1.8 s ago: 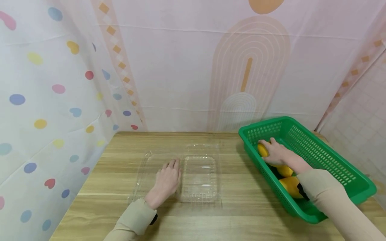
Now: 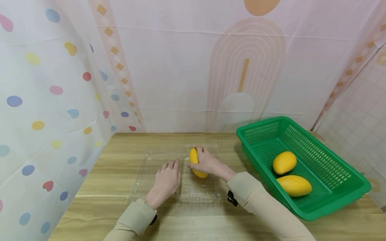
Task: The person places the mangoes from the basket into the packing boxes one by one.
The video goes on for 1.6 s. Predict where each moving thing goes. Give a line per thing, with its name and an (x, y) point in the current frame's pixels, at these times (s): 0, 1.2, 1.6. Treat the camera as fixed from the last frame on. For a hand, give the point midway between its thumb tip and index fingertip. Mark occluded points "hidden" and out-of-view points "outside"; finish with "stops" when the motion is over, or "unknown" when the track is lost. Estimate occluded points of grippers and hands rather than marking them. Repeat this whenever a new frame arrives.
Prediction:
right hand: (183, 155) (192, 140) (208, 126)

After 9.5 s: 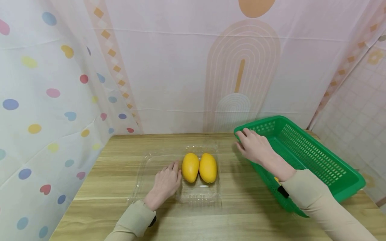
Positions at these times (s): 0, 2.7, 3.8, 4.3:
yellow mango: (277, 180) (288, 182) (268, 147) (246, 149)
right hand: (228, 141) (269, 177) (251, 148) (231, 149)

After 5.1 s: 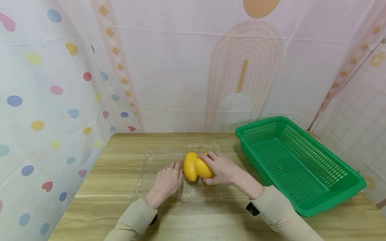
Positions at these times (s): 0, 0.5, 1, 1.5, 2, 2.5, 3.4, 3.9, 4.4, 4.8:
yellow mango: (209, 169) (199, 181) (198, 185) stops
clear plastic clamshell box: (180, 176) (180, 176) (180, 175) (180, 175) (180, 176) (180, 176) (180, 175) (180, 173) (182, 171) (188, 169)
left hand: (173, 164) (172, 164) (172, 163) (173, 163) (167, 162) (141, 163) (135, 177) (126, 165) (134, 149) (146, 150)
right hand: (192, 168) (184, 181) (184, 183) (190, 171) (209, 155) stops

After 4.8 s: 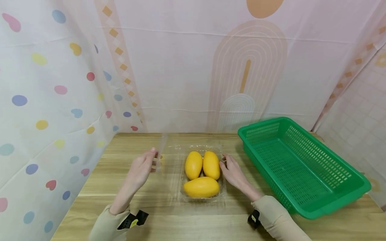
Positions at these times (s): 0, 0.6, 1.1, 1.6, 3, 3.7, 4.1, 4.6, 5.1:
clear plastic clamshell box: (190, 169) (199, 170) (202, 171) stops
left hand: (149, 150) (174, 152) (179, 157) (180, 159) unknown
right hand: (212, 156) (212, 156) (215, 149) (212, 143) (210, 148) (210, 149) (211, 151) (213, 158) (213, 175)

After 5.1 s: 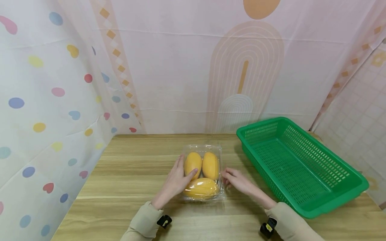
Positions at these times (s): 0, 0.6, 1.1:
right hand: (212, 176) (213, 195) (211, 198)

